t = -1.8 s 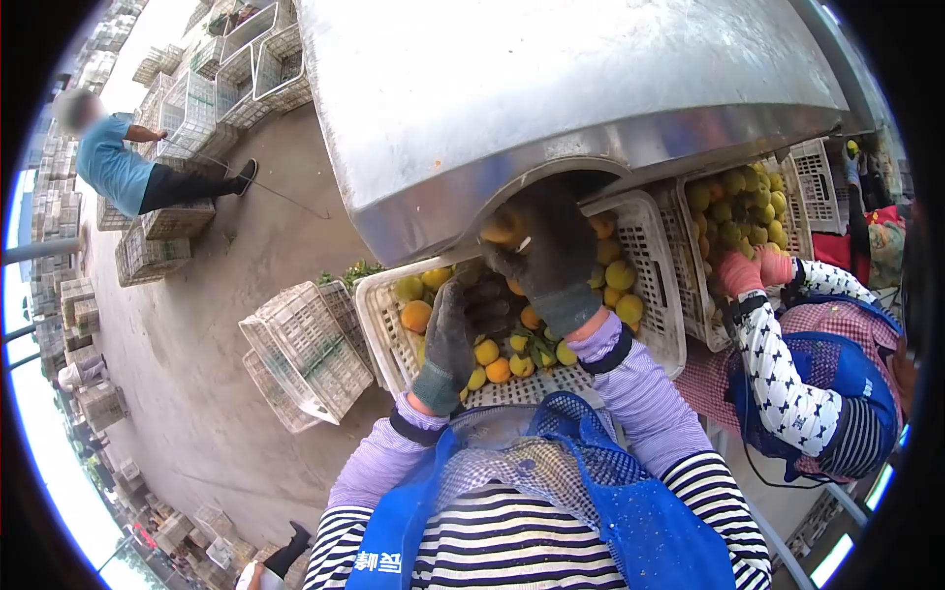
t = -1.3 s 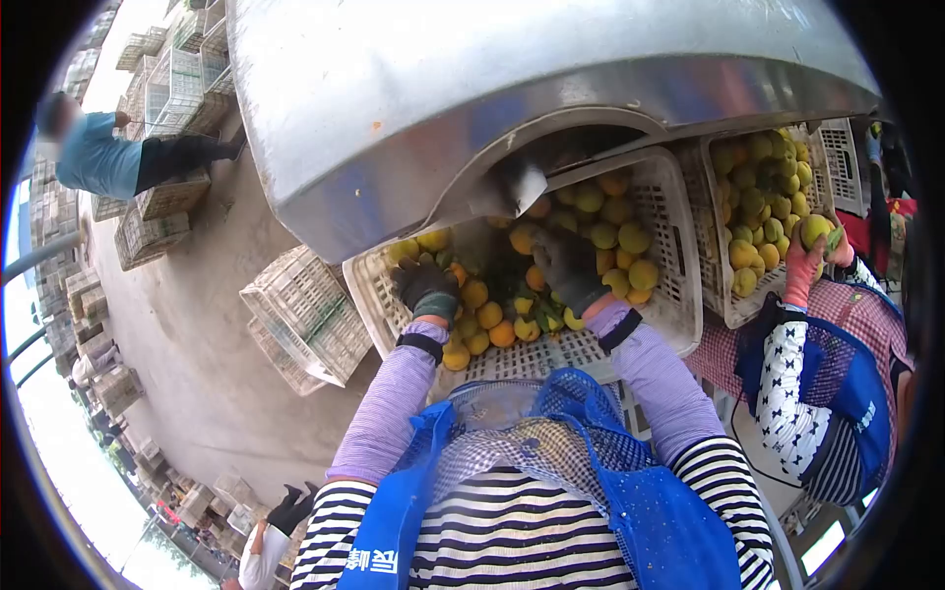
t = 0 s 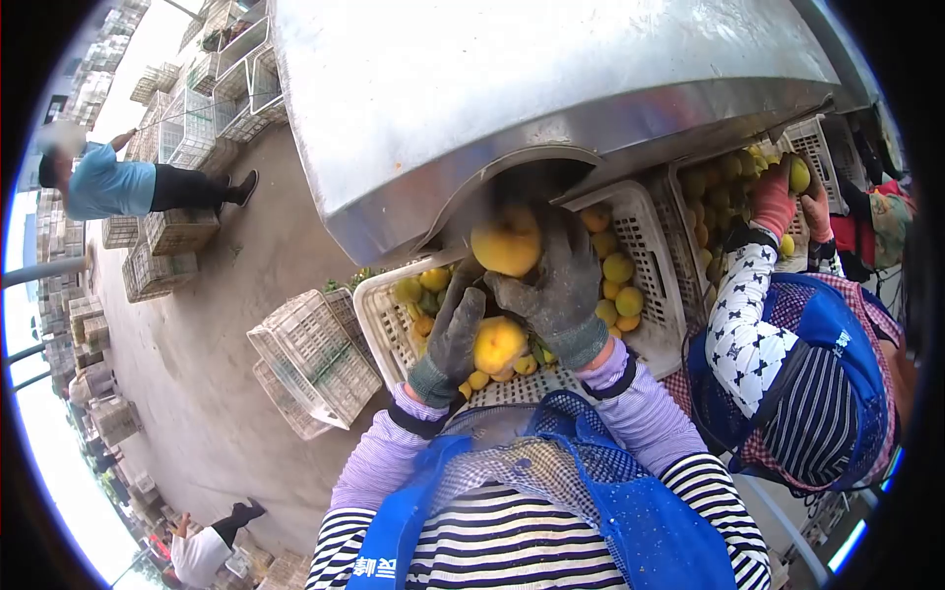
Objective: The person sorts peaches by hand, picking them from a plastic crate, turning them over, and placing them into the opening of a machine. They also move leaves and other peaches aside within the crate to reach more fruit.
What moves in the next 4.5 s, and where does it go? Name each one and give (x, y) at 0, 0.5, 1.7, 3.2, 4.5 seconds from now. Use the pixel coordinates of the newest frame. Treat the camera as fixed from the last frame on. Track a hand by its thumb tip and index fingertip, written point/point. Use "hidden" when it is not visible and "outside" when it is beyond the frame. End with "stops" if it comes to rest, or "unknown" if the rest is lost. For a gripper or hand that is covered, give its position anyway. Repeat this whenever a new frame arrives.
orange-yellow peach: (505, 240) (487, 201) hidden hidden hidden
orange-yellow peach: (499, 345) (479, 327) (493, 290) hidden hidden
left hand: (476, 293)/(499, 259) (466, 289)/(482, 264) (471, 303)/(453, 255) (464, 311)/(443, 295) (409, 388)/(458, 347)
right hand: (491, 277)/(534, 206) (461, 223)/(497, 167) (478, 320)/(506, 243) (521, 260)/(518, 242) (472, 398)/(504, 329)

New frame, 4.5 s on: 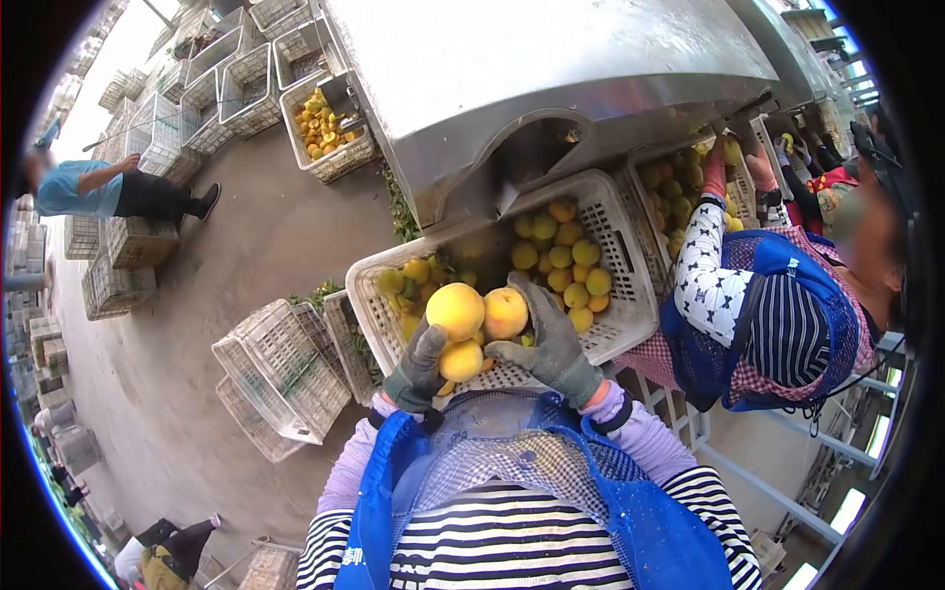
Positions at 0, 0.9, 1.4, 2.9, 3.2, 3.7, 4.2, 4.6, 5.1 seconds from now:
yellow peach with red blush: (503, 313) (486, 171) hidden hidden hidden hidden hidden hidden hidden
yellow peach: (455, 311) (472, 304) (495, 283) hidden hidden hidden hidden hidden hidden
blemished yellow peach: (461, 360) (485, 351) (485, 343) (486, 285) (490, 271) (483, 156) hidden hidden hidden
left hand: (439, 333)/(471, 304) (474, 329)/(465, 289) (443, 300)/(472, 270) (454, 274)/(475, 268) (468, 268)/(477, 250) (421, 298)/(424, 287) (442, 329)/(427, 334) (447, 315)/(414, 314) (495, 331)/(470, 310)
right hand: (491, 347)/(515, 281) (474, 181)/(494, 149) (511, 315)/(485, 251) (477, 316)/(495, 249) (489, 304)/(511, 239) (471, 159)/(499, 110) (504, 315)/(499, 307) (467, 315)/(452, 306) (510, 345)/(519, 272)

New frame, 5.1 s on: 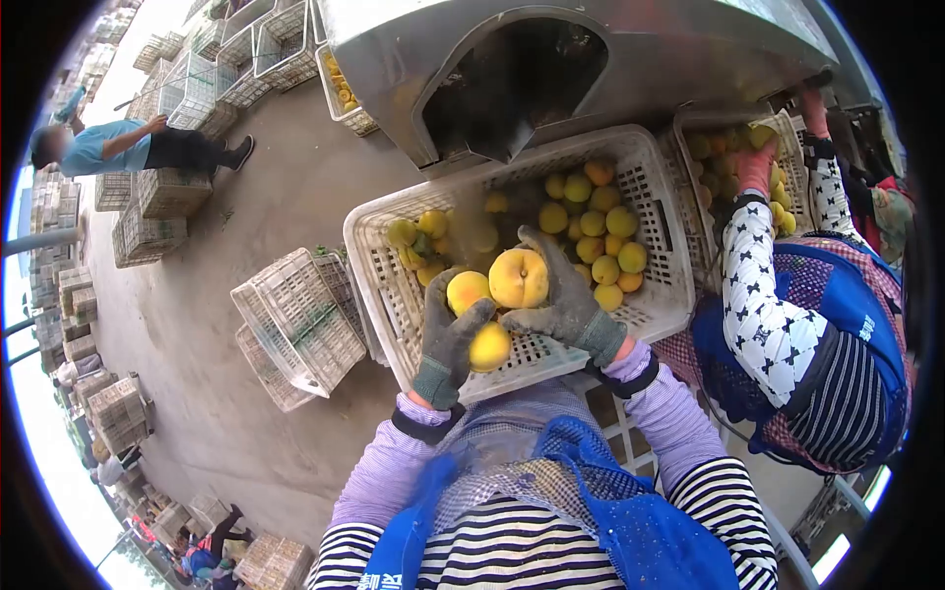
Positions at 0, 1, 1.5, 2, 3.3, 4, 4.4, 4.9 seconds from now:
creased yellow peach: (518, 279) (483, 59) hidden hidden hidden hidden hidden hidden
yellow peach: (468, 292) (448, 273) (487, 299) hidden hidden hidden hidden hidden
yellow peach: (487, 347) (463, 339) (471, 362) (462, 324) (483, 41) hidden hidden hidden
orange-yellow peach: hidden hidden hidden hidden hidden (501, 295) (515, 246) (524, 252)
left hand: (486, 303)/(463, 274) (431, 286)/(438, 240) (450, 287)/(466, 285) (422, 263)/(452, 254) (446, 278)/(433, 265) (488, 303)/(483, 276) (480, 306)/(479, 292) (490, 301)/(489, 286)
right hand: (504, 322)/(526, 233) (469, 124)/(506, 49) (482, 346)/(476, 256) (451, 120)/(486, 73) (489, 134)/(528, 93) (501, 307)/(490, 281) (511, 267)/(502, 238) (513, 274)/(528, 226)

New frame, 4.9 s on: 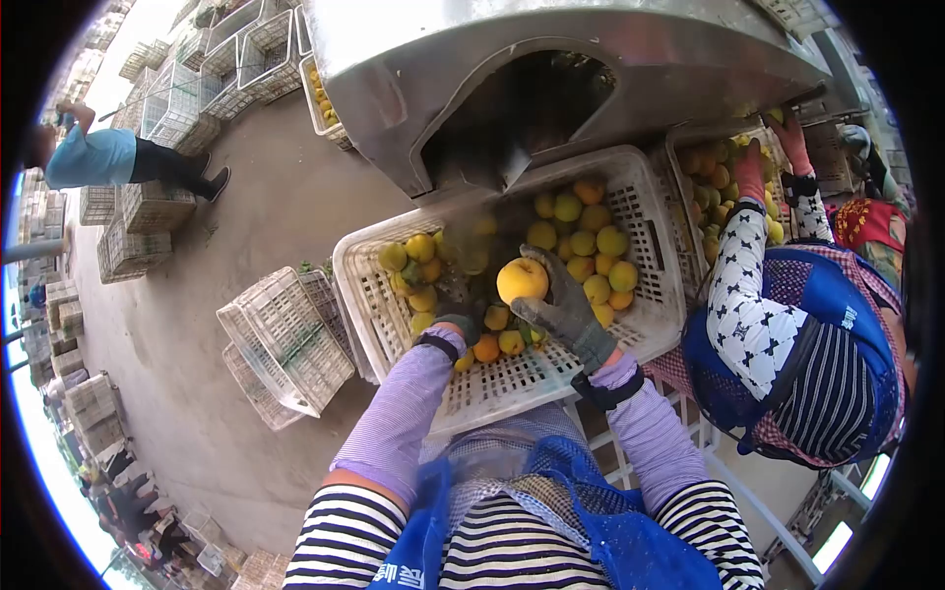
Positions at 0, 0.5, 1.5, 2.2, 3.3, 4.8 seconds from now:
orange-yellow peach: (521, 282) (539, 301) (480, 95) hidden hidden hidden
greenish-yellow peach: hidden hidden (443, 310) (487, 279) hidden hidden
yellow peach: hidden hidden (445, 379) (463, 358) (468, 322) hidden
left hand: (482, 322)/(480, 306) (480, 310)/(476, 278) (434, 340)/(430, 285) (453, 307)/(462, 301) (440, 299)/(476, 275) unknown
right hand: (512, 305)/(524, 254) (516, 338)/(549, 273) (461, 138)/(500, 80) (475, 322)/(512, 236) (469, 353)/(475, 278) (552, 380)/(558, 373)

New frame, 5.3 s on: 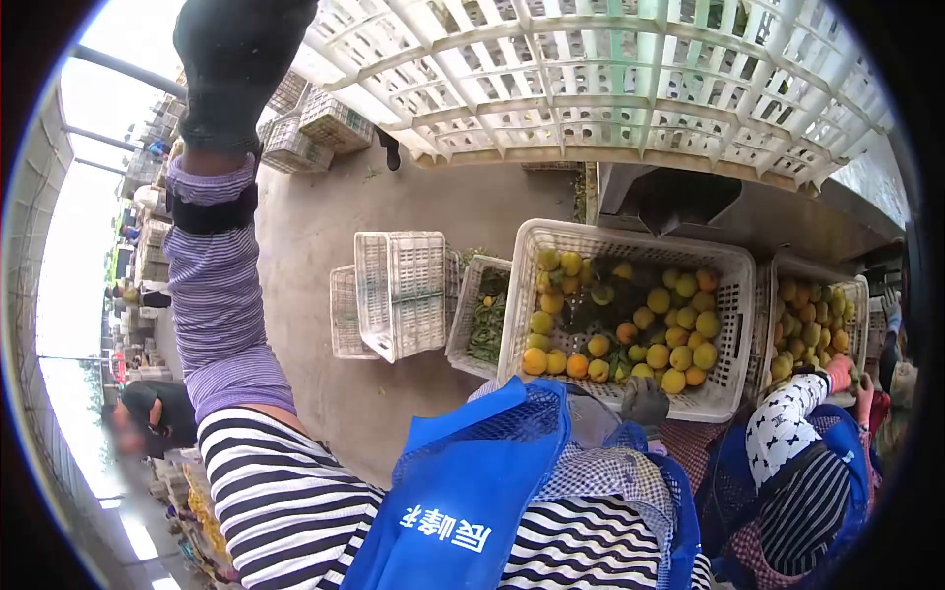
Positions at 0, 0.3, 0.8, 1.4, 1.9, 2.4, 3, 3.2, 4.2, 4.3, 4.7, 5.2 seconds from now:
empty white crate with green stripe: (591, 74) (371, 171) (311, 278) (333, 301) stops
yellow peach: hidden hidden hidden hidden hidden hidden hidden (636, 289) (663, 259) (666, 228) (661, 205) hidden
yellow peach: hidden hidden hidden hidden hidden hidden hidden (584, 261) (587, 272) (582, 272) (571, 271) (605, 299)
large greenish-yellow peach: hidden hidden hidden hidden hidden hidden hidden (605, 281) (615, 289) (608, 290) (600, 285) (605, 318)
pale greenish-yellow peach: hidden hidden hidden hidden hidden hidden hidden (585, 294) (582, 314) (578, 314) (568, 312) (578, 340)
left hand: outside (158, 218)/(163, 224) (251, 260)/(238, 273) (382, 269)/(380, 260) (574, 264)/(545, 250) (614, 278)/(595, 253) (621, 317)/(620, 290) (577, 261)/(600, 270) (578, 277)/(607, 283) (572, 275)/(600, 284) (560, 276)/(587, 277) (587, 291)/(615, 310)
right hand: (632, 386)/(637, 379) (629, 389)/(634, 382) (632, 394)/(638, 386) (631, 394)/(637, 380) (588, 368)/(578, 342) (637, 282)/(642, 272) (615, 281)/(627, 265) (646, 284)/(632, 279) (641, 277)/(679, 242) (647, 241)/(681, 220) (649, 214)/(673, 194) (603, 336)/(614, 274)

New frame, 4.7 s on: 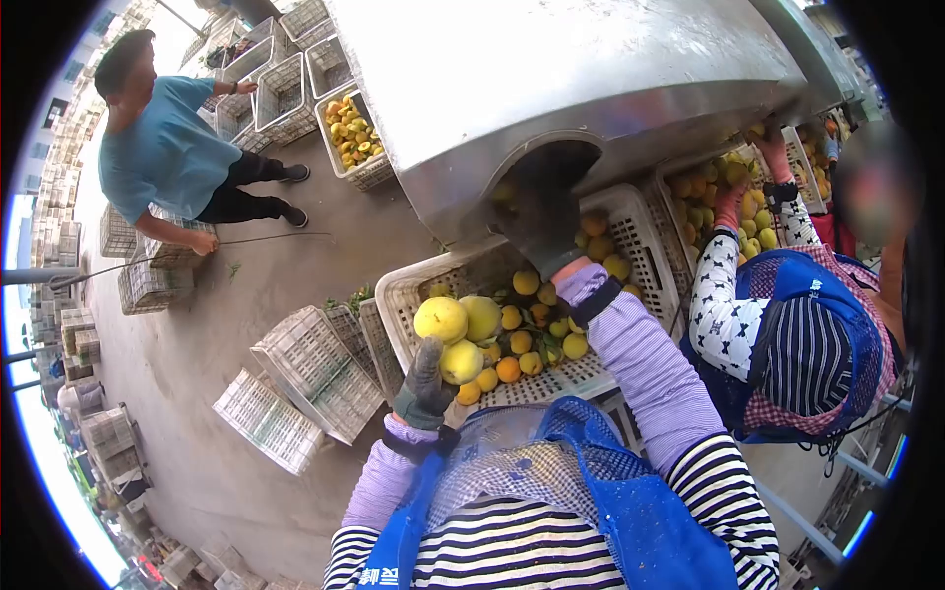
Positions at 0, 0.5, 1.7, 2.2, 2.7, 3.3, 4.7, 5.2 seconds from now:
yellow peach: (440, 320) (488, 333) hidden hidden hidden hidden hidden hidden
large greenish-yellow peach: (477, 317) (498, 349) (493, 321) (532, 326) (502, 327) (484, 246) hidden hidden
pale greenish-yellow peach: (459, 361) (483, 385) (459, 363) (437, 379) (467, 352) (468, 347) (475, 343) (491, 315)
left hand: (430, 337)/(461, 312) (464, 339)/(506, 331) (448, 331)/(471, 295) (425, 347)/(447, 325) (493, 351)/(483, 305) (463, 314)/(455, 290) (466, 309)/(479, 297) (495, 323)/(490, 289)
right hand: (494, 209)/(511, 175) (506, 368)/(483, 307) (499, 350)/(496, 281) (557, 319)/(520, 314) (509, 361)/(507, 293) (496, 264)/(490, 218) (497, 166)/(507, 145) (482, 343)/(500, 283)

